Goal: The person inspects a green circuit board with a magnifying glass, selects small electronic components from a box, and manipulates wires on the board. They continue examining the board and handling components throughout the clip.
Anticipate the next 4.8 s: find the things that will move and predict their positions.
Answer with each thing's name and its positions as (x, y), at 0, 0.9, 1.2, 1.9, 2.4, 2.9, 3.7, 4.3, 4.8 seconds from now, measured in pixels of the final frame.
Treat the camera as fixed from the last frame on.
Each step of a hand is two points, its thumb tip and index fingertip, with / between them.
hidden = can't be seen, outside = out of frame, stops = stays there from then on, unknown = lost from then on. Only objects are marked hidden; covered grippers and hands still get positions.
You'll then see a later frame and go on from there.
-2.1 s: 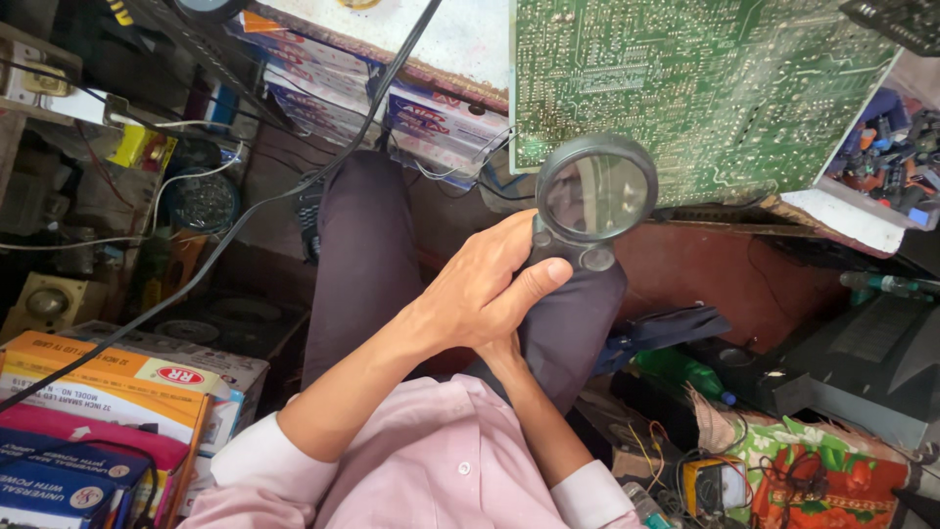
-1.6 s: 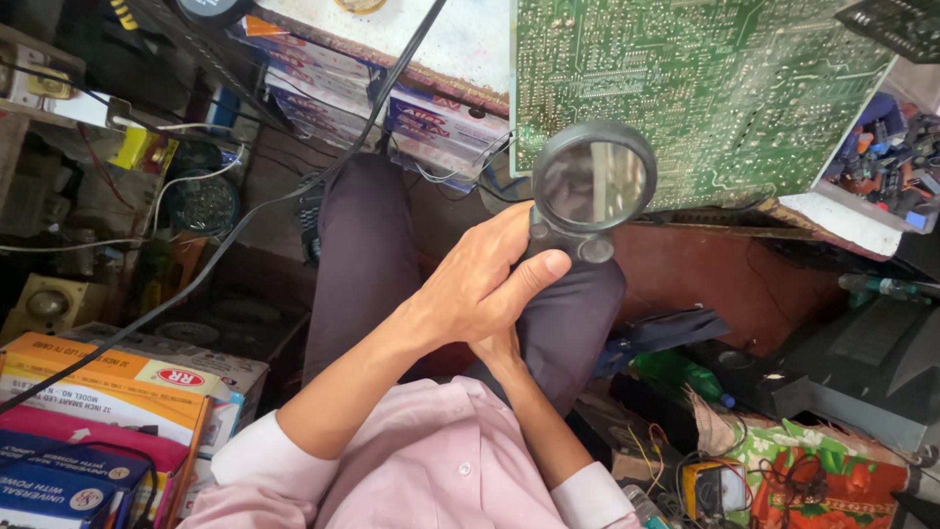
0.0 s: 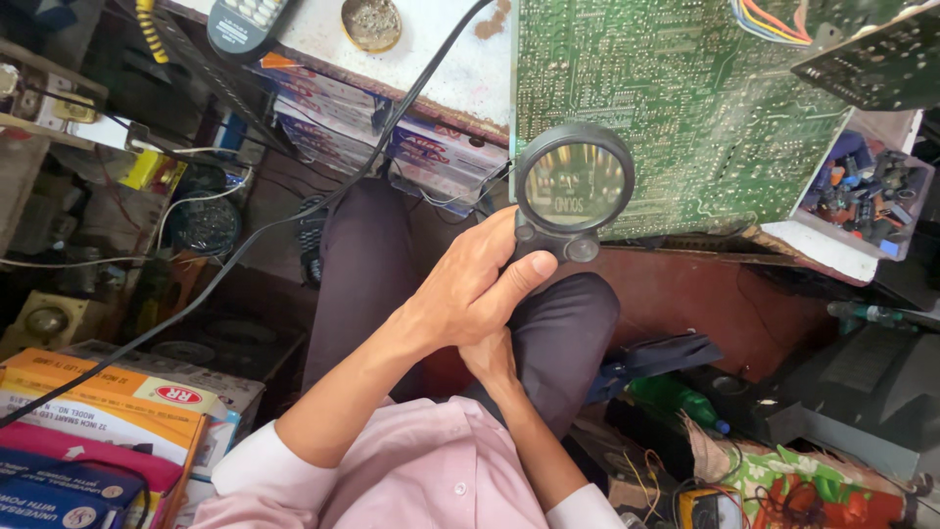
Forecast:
black magnifying glass: (570, 197) (600, 147) (602, 142) (589, 158) (603, 141) (694, 52) (709, 49) (717, 44) (708, 48)
left hand: (547, 260)/(563, 233) (575, 215)/(591, 191) (576, 209)/(592, 185) (565, 221)/(581, 198) (580, 200)/(598, 177) (658, 125)/(668, 106) (674, 122)/(686, 104) (678, 120)/(698, 99) (671, 123)/(690, 103)
right hand: (452, 309)/(463, 291) (452, 315)/(453, 308) stops

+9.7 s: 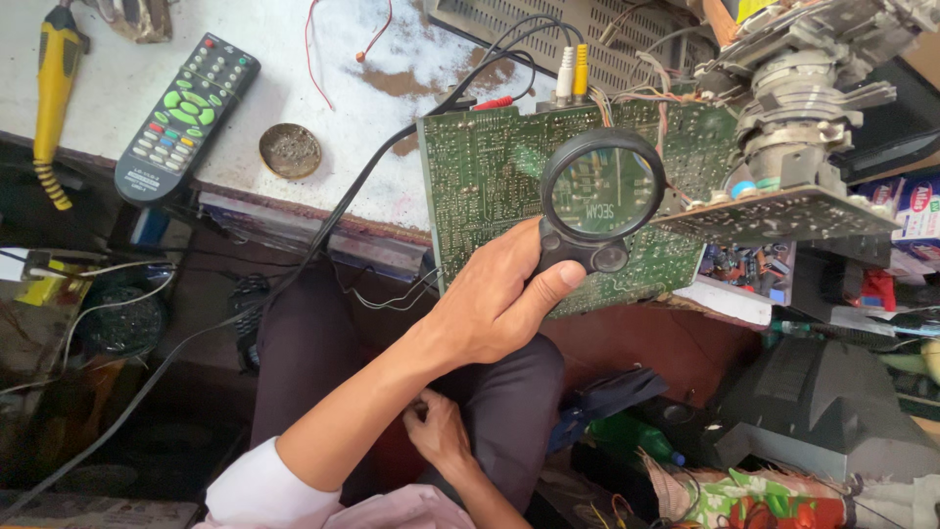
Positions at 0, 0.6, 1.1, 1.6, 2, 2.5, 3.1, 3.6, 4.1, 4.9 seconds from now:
black magnifying glass: (596, 203) (610, 196) (614, 193) (617, 192) (619, 193) (616, 192) (616, 191) (609, 194) (349, 183) outside
left hand: (575, 270)/(591, 241) (587, 265)/(601, 234) (591, 262)/(606, 235) (595, 260)/(605, 235) (595, 261)/(608, 234) (593, 261)/(607, 231) (593, 259)/(606, 233) (583, 265)/(597, 238) (361, 246)/(346, 256) outside/(278, 9)

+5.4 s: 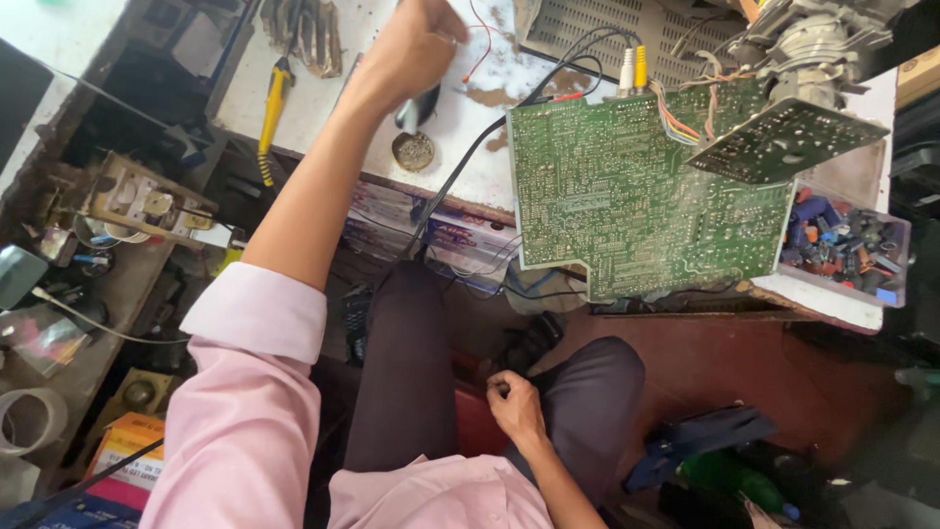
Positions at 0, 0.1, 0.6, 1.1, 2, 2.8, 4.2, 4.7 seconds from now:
red RCA plug on black cable: (568, 97) (568, 97) (568, 97) (568, 95) hidden (646, 97) stops
left hand: (472, 27)/(493, 8) (491, 57)/(517, 33) (484, 48)/(509, 18) (591, 82)/(623, 85) (584, 8)/outside (635, 80)/(647, 73) stops

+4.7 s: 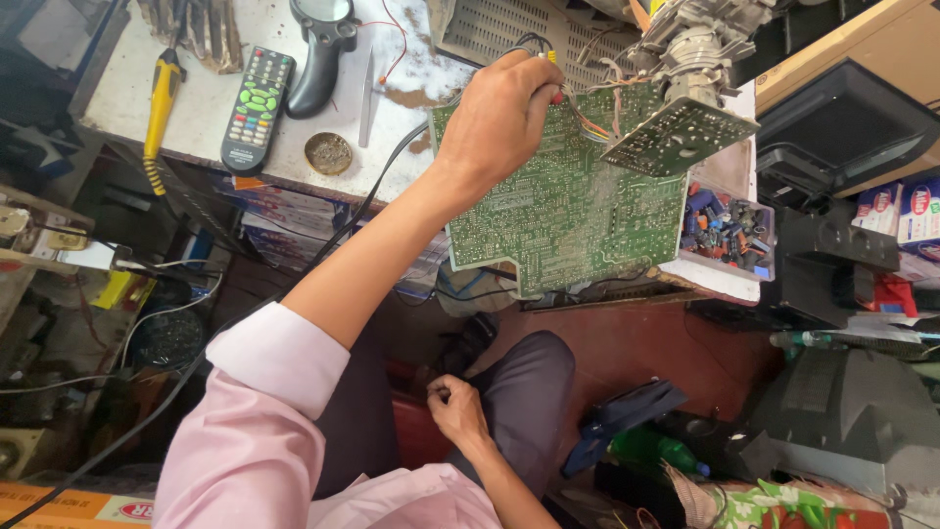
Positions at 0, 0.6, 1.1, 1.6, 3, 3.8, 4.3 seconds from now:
left hand: (547, 86)/(554, 82) (551, 92)/(558, 86) (559, 90)/(562, 84) (558, 87)/(563, 84) (562, 96)/(562, 86) stops

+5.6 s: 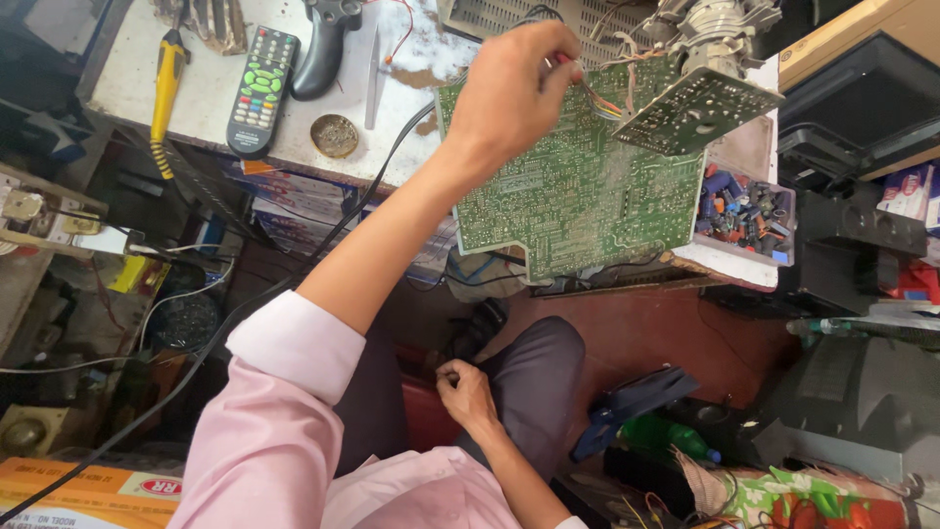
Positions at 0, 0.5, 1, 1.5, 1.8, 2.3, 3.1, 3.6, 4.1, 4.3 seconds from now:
red RCA plug on black cable: (560, 59) (439, 42) (398, 41) (426, 55) (480, 70) stops
left hand: (574, 60)/(573, 48) (461, 46)/(472, 34) (413, 30)/outside (428, 50)/(427, 23) (398, 53)/(398, 38) (335, 294)/(337, 299) (293, 331)/(296, 324) (291, 331)/(294, 326) (295, 302)/(304, 289) (214, 281)/(269, 241)
right hand: (432, 366)/(432, 361) (436, 363)/(435, 361) (431, 366)/(431, 363) (429, 367)/(428, 362) (424, 364)/(423, 360) (400, 327)/(397, 329) (330, 73)/(321, 75) (319, 73)/(322, 81) unknown

